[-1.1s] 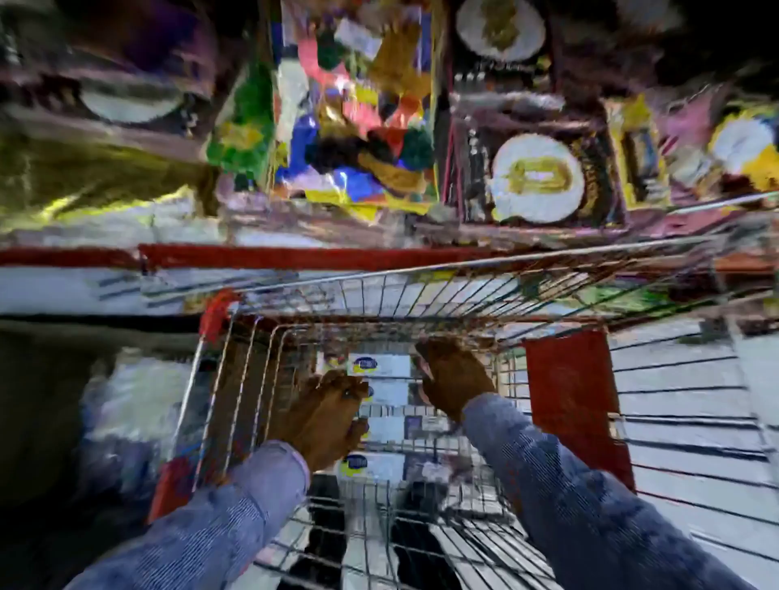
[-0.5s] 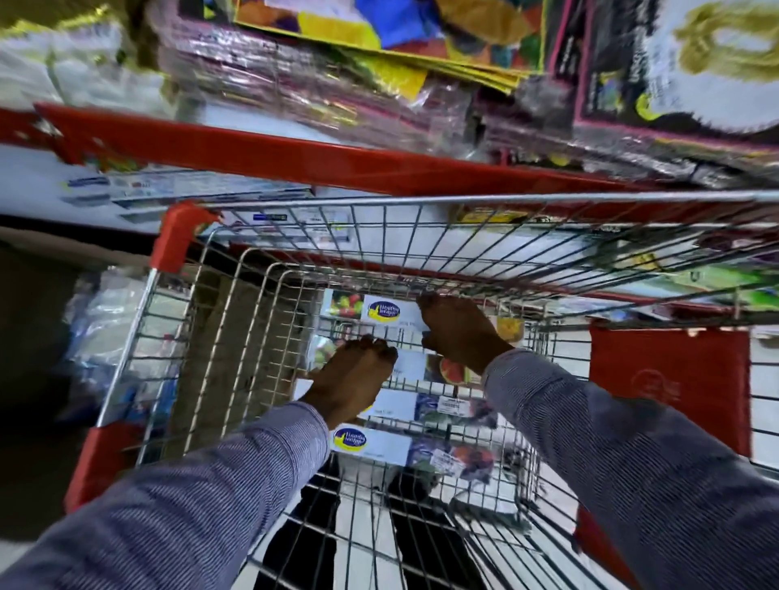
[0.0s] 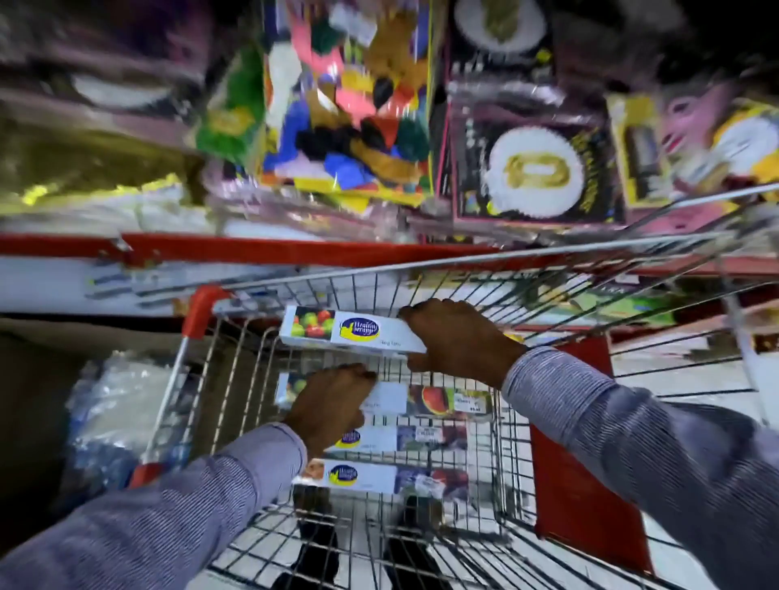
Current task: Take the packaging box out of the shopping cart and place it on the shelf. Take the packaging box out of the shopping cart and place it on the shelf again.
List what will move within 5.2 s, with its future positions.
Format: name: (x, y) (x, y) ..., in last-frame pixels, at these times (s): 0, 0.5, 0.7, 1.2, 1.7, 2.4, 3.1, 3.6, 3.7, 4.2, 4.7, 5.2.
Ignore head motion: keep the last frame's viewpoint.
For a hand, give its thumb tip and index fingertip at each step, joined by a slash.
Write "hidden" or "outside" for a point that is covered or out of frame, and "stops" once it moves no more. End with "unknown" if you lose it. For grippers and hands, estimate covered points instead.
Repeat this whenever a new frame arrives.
white cling film box with fruit print: (383, 397) (339, 151) hidden hidden hidden outside outside stops
white cling film box with orange food print: (381, 437) (381, 437) (381, 437) (381, 437) (381, 437) (381, 437) (381, 437) (381, 437) (381, 437) (394, 413) (401, 370) outside
white cling film box with orange food print: (380, 479) (380, 479) (380, 479) (380, 479) (380, 479) (380, 479) (380, 479) (380, 479) (380, 479) (374, 477) (378, 456) (406, 305)

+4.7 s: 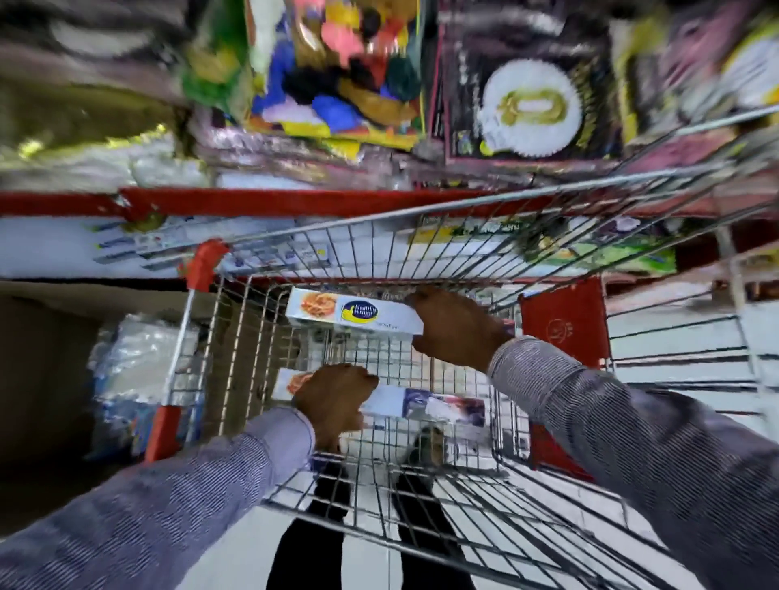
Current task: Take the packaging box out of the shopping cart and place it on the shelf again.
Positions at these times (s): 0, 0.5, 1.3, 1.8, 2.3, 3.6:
white cling film box with orange food print: (399, 317) outside hidden hidden hidden hidden
white cling film box with orange food print: (380, 399) (384, 213) hidden hidden hidden hidden
left hand: (362, 413)/(370, 380) (337, 280)/(331, 145) unknown
right hand: (414, 336)/(405, 302) outside unknown

